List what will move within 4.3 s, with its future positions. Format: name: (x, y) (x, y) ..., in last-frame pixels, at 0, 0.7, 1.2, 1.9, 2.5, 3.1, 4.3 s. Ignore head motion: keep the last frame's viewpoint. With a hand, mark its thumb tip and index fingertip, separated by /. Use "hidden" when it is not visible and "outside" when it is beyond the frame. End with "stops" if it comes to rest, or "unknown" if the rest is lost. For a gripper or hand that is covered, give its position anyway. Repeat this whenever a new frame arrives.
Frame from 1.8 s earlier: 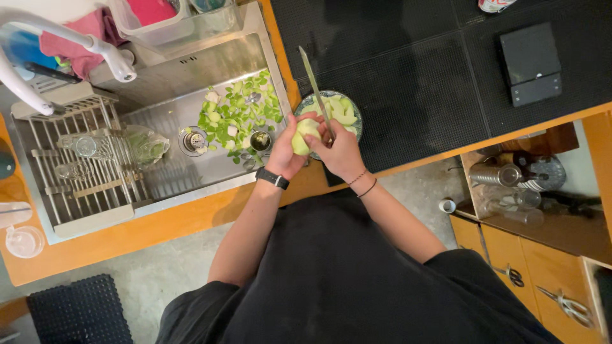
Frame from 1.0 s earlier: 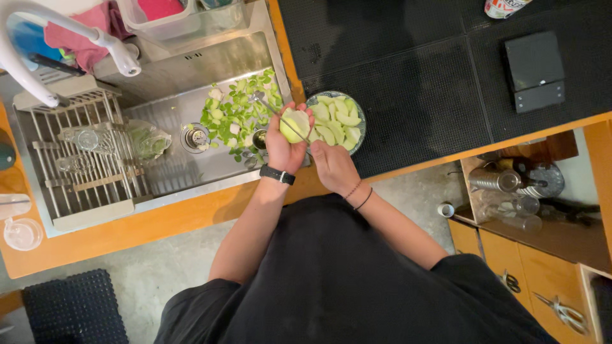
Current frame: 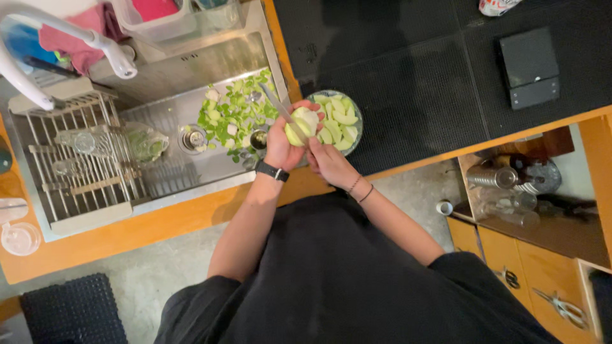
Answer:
serrated knife with black handle: (295, 128) (340, 103) (288, 130) (288, 130) (292, 127) (315, 116) (307, 121)
left hand: (291, 109)/(308, 104) (278, 113)/(295, 105) (279, 109)/(289, 108) (274, 111)/(287, 105) (286, 106)/(301, 105) (294, 110)/(312, 104) (309, 138)/(302, 113)
right hand: (314, 139)/(317, 166) (329, 131)/(340, 129) (310, 143)/(316, 138) (306, 144)/(314, 142) (312, 139)/(308, 150) (311, 135)/(318, 131) (326, 135)/(323, 143)

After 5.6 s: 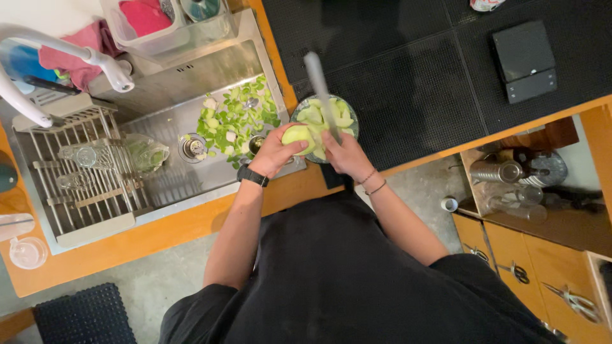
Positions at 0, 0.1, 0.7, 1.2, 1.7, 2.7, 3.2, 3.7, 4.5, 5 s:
serrated knife with black handle: (327, 110) (335, 105) (346, 108) (319, 103) (306, 128) (310, 126) (320, 122) (350, 104) (298, 127) (306, 126)
peeled pale green fruit: (298, 139) (299, 141) (303, 141) (292, 128) (294, 127) (297, 130) (298, 134) (299, 134) (295, 126) (298, 127)
left hand: (306, 143)/(308, 130) (306, 145)/(310, 132) (304, 146)/(310, 132) (291, 130)/(298, 118) (290, 125)/(299, 118) (304, 135)/(305, 123) (302, 136)/(306, 129) (296, 136)/(305, 126) (293, 127)/(303, 119) (308, 132)/(306, 118)
right hand: (325, 131)/(326, 149) (318, 137)/(325, 128) (329, 121)/(326, 133) (332, 122)/(328, 130) (317, 135)/(318, 148) (323, 130)/(332, 160) (330, 127)/(337, 155) (329, 122)/(324, 130) (317, 138)/(321, 152) (321, 135)/(320, 148)

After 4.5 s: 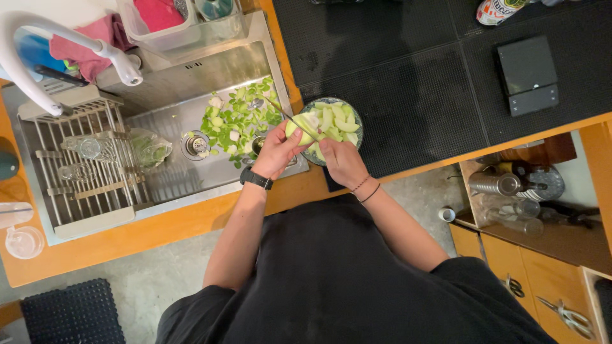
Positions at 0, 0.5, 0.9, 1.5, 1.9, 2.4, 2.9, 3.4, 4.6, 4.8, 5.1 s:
serrated knife with black handle: (303, 130) (312, 129) (315, 135) (345, 103) (346, 99) (336, 99) (299, 131) (306, 130) (311, 116) (314, 117) (341, 97)
left hand: (299, 129)/(309, 122) (314, 135)/(312, 121) (309, 139)/(311, 128) (311, 139)/(315, 131) (309, 133)/(314, 126) (286, 121)/(294, 110) (296, 127)/(304, 118) (311, 130)/(309, 115) (312, 142)/(317, 134) (314, 139)/(318, 132) (285, 119)/(294, 108)
right hand: (322, 141)/(326, 155) (326, 138)/(324, 151) (329, 137)/(337, 163) (323, 135)/(330, 128) (325, 126)/(324, 119) (333, 126)/(338, 126) (316, 140)/(320, 152) (320, 137)/(321, 149) (315, 142)/(319, 128) (319, 146)/(328, 139) (329, 133)/(340, 126)

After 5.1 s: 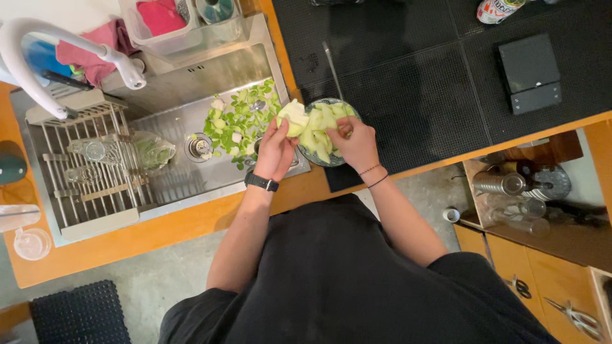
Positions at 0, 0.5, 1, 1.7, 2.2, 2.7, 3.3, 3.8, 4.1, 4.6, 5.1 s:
serrated knife with black handle: (339, 96) (311, 108) (302, 122) (309, 124) (316, 124) (328, 113) (329, 106) (343, 107) (324, 98) (304, 124) (306, 121)
peeled pale green fruit: (293, 118) (293, 125) (294, 126) (297, 129) (300, 128) (302, 131) (304, 135) (299, 129) (295, 128) (294, 123) (294, 122)
left hand: (284, 118)/(293, 108) (283, 120)/(292, 115) (289, 124)/(300, 120) (294, 128)/(303, 123) (302, 127)/(307, 123) (298, 132)/(306, 125) (306, 132)/(313, 129) (296, 130)/(306, 123) (291, 130)/(300, 121) (290, 123)/(299, 116) (294, 121)/(302, 115)
right hand: (328, 132)/(339, 125) (327, 131)/(320, 138) (319, 138)/(322, 138) (319, 138)/(321, 138) (326, 133)/(314, 121) (335, 123)/(316, 130) (320, 131)/(320, 134) (330, 122)/(323, 137) (324, 125)/(332, 116) (320, 136)/(321, 137) (320, 136)/(321, 139)

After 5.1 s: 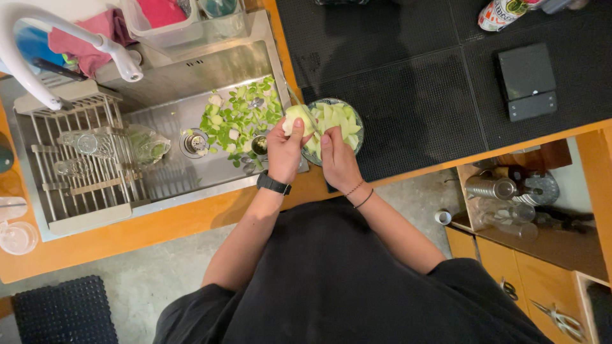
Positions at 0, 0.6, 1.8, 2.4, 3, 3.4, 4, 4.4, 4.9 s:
serrated knife with black handle: (311, 120) (315, 121) (344, 101) (372, 106) (347, 108) (335, 122) (354, 98) (368, 110) (354, 106)
peeled pale green fruit: (298, 120) (306, 120) (319, 130) (304, 122) (302, 129) (311, 129) (329, 122) (335, 122) (328, 134)
left hand: (299, 120)/(307, 114) (308, 121)/(313, 115) (309, 119)/(325, 124) (304, 120)/(311, 116) (306, 134)/(303, 123) (319, 137)/(304, 120) (324, 140)/(312, 116) (329, 155)/(321, 119) (316, 125)/(322, 133)
right hand: (325, 136)/(325, 139) (323, 133)/(327, 133) (336, 114)/(330, 120) (358, 110)/(349, 124) (342, 141)/(355, 141) (337, 162)/(354, 153) (330, 130)/(340, 121) (348, 123)/(350, 126) (343, 121)/(337, 134)

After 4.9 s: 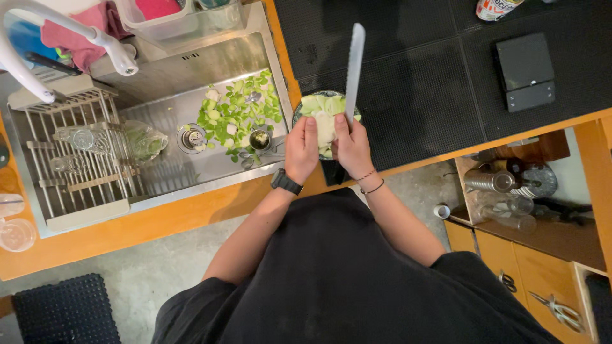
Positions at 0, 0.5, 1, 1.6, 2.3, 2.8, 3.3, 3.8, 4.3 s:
serrated knife with black handle: (351, 100) (350, 104) (346, 105) (346, 107) (330, 98) (341, 97) (355, 85) (338, 97) (317, 105)
peeled pale green fruit: (324, 129) (316, 128) (312, 131) (296, 138) (297, 134) (298, 133) (260, 133) (269, 135) (300, 141)
left hand: (312, 119)/(318, 127) (300, 118)/(317, 124) (310, 124)/(320, 121) (297, 123)/(301, 122) (311, 133)/(312, 131) (313, 132)/(312, 131) (252, 107)/(263, 122) (254, 118)/(284, 106) (289, 126)/(308, 106)
right hand: (339, 115)/(334, 129) (341, 111)/(330, 124) (336, 116)/(324, 121) (341, 112)/(323, 116) (322, 126)/(317, 115) (324, 126)/(314, 119) (338, 112)/(342, 107) (338, 135)/(348, 131) (302, 138)/(304, 137)

